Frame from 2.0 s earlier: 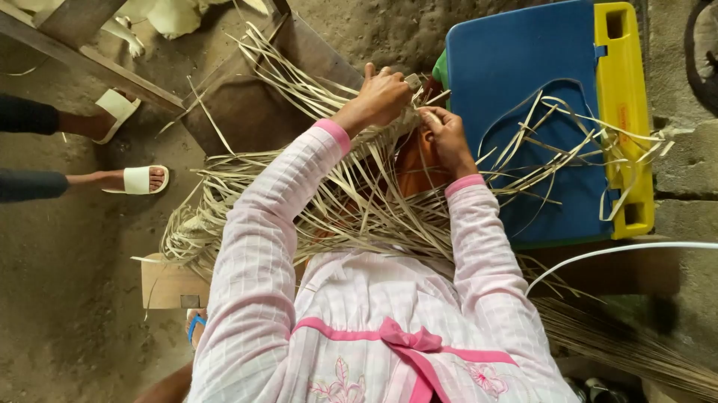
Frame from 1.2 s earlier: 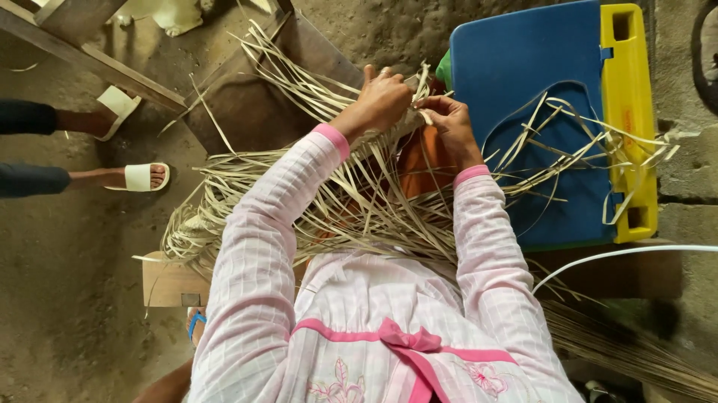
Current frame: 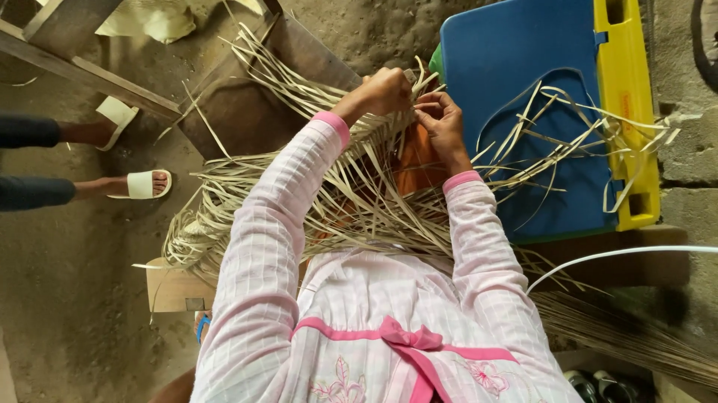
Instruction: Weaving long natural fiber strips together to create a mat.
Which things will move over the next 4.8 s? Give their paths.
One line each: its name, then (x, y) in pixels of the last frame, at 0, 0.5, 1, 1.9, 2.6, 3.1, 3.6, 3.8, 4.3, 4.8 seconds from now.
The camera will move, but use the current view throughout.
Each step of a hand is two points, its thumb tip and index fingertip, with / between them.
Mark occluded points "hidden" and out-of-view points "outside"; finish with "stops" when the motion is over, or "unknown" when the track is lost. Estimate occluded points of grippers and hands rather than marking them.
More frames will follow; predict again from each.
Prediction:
partly woven fiber mat with loose strips: (342, 174) (343, 174) (343, 173) (343, 175) (344, 178) (344, 177) (344, 172) (348, 171) (359, 170) (346, 166)
left hand: (403, 106)/(406, 107) (408, 111)/(407, 109) (405, 104)/(408, 109) (406, 114)/(408, 112) (414, 114)/(407, 116) (408, 107)/(405, 112) (408, 114)/(405, 111) (410, 103)/(406, 102) outside/(448, 9) (410, 105)/(395, 105)
right hand: (413, 114)/(420, 101) (417, 120)/(413, 117) (411, 125)/(407, 120) (440, 100)/(439, 85) (421, 125)/(423, 116) (418, 139)/(419, 140) (434, 109)/(434, 105) (413, 116)/(413, 108) stops

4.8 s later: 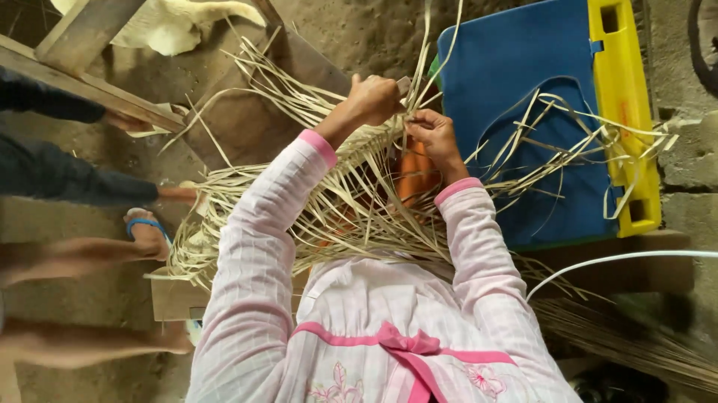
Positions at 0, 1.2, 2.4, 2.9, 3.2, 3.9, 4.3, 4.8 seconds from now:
left hand: (404, 112)/(389, 112) (385, 106)/(389, 121) (386, 104)/(381, 121) (404, 116)/(399, 121) (405, 114)/(399, 122) (393, 122)/(394, 124) (399, 114)/(393, 126) (403, 109)/(392, 125)
right hand: (406, 127)/(406, 117) (402, 117)/(395, 121) (399, 131)/(400, 126) (416, 134)/(419, 125) (404, 127)/(401, 133) (429, 100)/(428, 95) (413, 115)/(412, 112) (400, 134)/(403, 131)

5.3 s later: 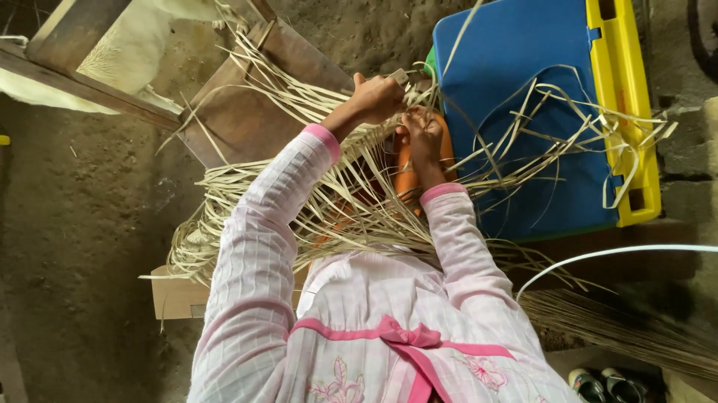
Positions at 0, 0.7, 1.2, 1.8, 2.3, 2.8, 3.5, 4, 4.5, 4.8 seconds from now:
partly woven fiber mat with loose strips: (342, 172) (349, 174) (355, 172) (332, 175) (334, 182) (335, 180) (311, 175) (311, 172) (342, 175) (342, 175)
left hand: (404, 107)/(395, 111) (429, 68)/(422, 70) unknown
right hand: (407, 115)/(408, 111) (403, 116)/(403, 114) (404, 115)/(416, 105) (410, 119)/(415, 115) (398, 134)/(411, 119) (405, 129)/(409, 124) (393, 123)/(388, 129) (398, 127)/(407, 127) stops

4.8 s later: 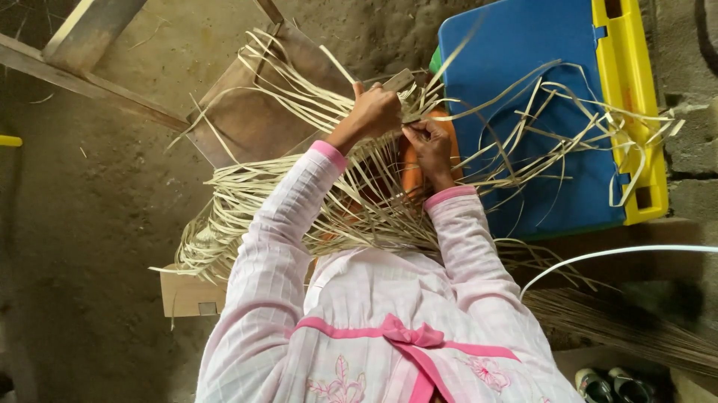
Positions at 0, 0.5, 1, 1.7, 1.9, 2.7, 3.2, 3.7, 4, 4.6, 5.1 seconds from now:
partly woven fiber mat with loose strips: (348, 177) (342, 175) (334, 175) (319, 174) (326, 170) (348, 175) (348, 177) (344, 173) (340, 168) (317, 163) (347, 172)
left hand: (399, 127)/(393, 122) (395, 126)/(394, 110) (374, 112)/(371, 113) (396, 143)/(393, 137) (410, 164)/(413, 154) (394, 121)/(395, 121) (402, 121)/(398, 123) (395, 120)/(391, 122) (380, 102)/(373, 113) (401, 133)/(400, 127) (410, 108)/(406, 113)
right hand: (402, 128)/(409, 127) (471, 153)/(472, 142) (415, 131)/(416, 125) (408, 122)/(407, 128) (402, 132)/(405, 132) (406, 123)/(413, 124) (397, 132)/(409, 129) (489, 165)/(492, 149) (445, 130)/(449, 118) (403, 114)/(404, 117) (404, 121)/(411, 117)

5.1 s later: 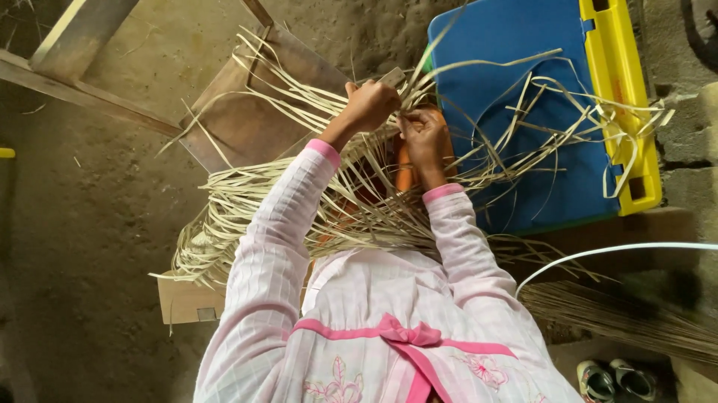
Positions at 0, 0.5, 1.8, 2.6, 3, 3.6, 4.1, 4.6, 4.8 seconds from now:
right hand: (397, 119)/(404, 114) (404, 116)/(408, 115) (573, 151)/(572, 143) (408, 94)/(411, 88) (396, 109)/(399, 103) (403, 116)/(408, 117) (414, 101)/(416, 100) (390, 124)/(394, 124) (406, 112)/(408, 115)

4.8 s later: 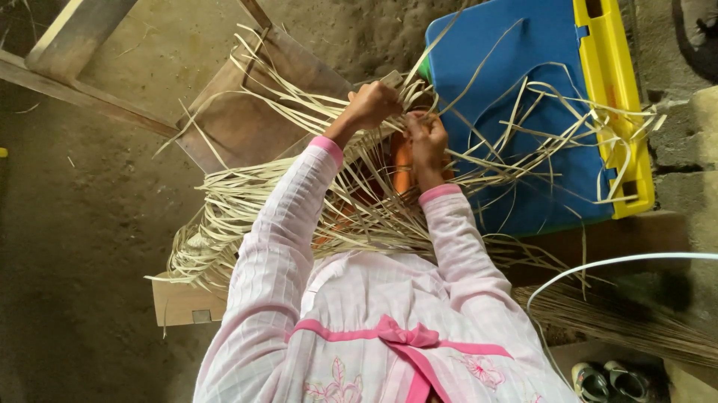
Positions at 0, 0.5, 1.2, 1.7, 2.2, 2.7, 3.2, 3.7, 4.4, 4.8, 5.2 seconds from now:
partly woven fiber mat with loose strips: (344, 174) (342, 175) (342, 185) (335, 178) (333, 176) (345, 181) (345, 182) (318, 175) (311, 196) (313, 203) (320, 199)
left hand: (405, 111)/(400, 113) (398, 107)/(399, 110) (400, 110)/(404, 109) (395, 108)/(393, 107) (392, 96)/(391, 97) (409, 109)/(409, 116) (408, 114)/(405, 109) (359, 84)/(360, 86) (326, 168)/(338, 157) (339, 184)/(343, 155) (333, 185)/(336, 161)
right hand: (406, 114)/(408, 117) (404, 118)/(404, 119) (571, 206)/(568, 217) (466, 118)/(464, 116) (411, 116)/(411, 117) (420, 124)/(418, 120) (399, 136)/(407, 125) (417, 132)/(416, 129) (400, 127)/(397, 129) (390, 132)/(399, 122) (388, 149)/(392, 152)

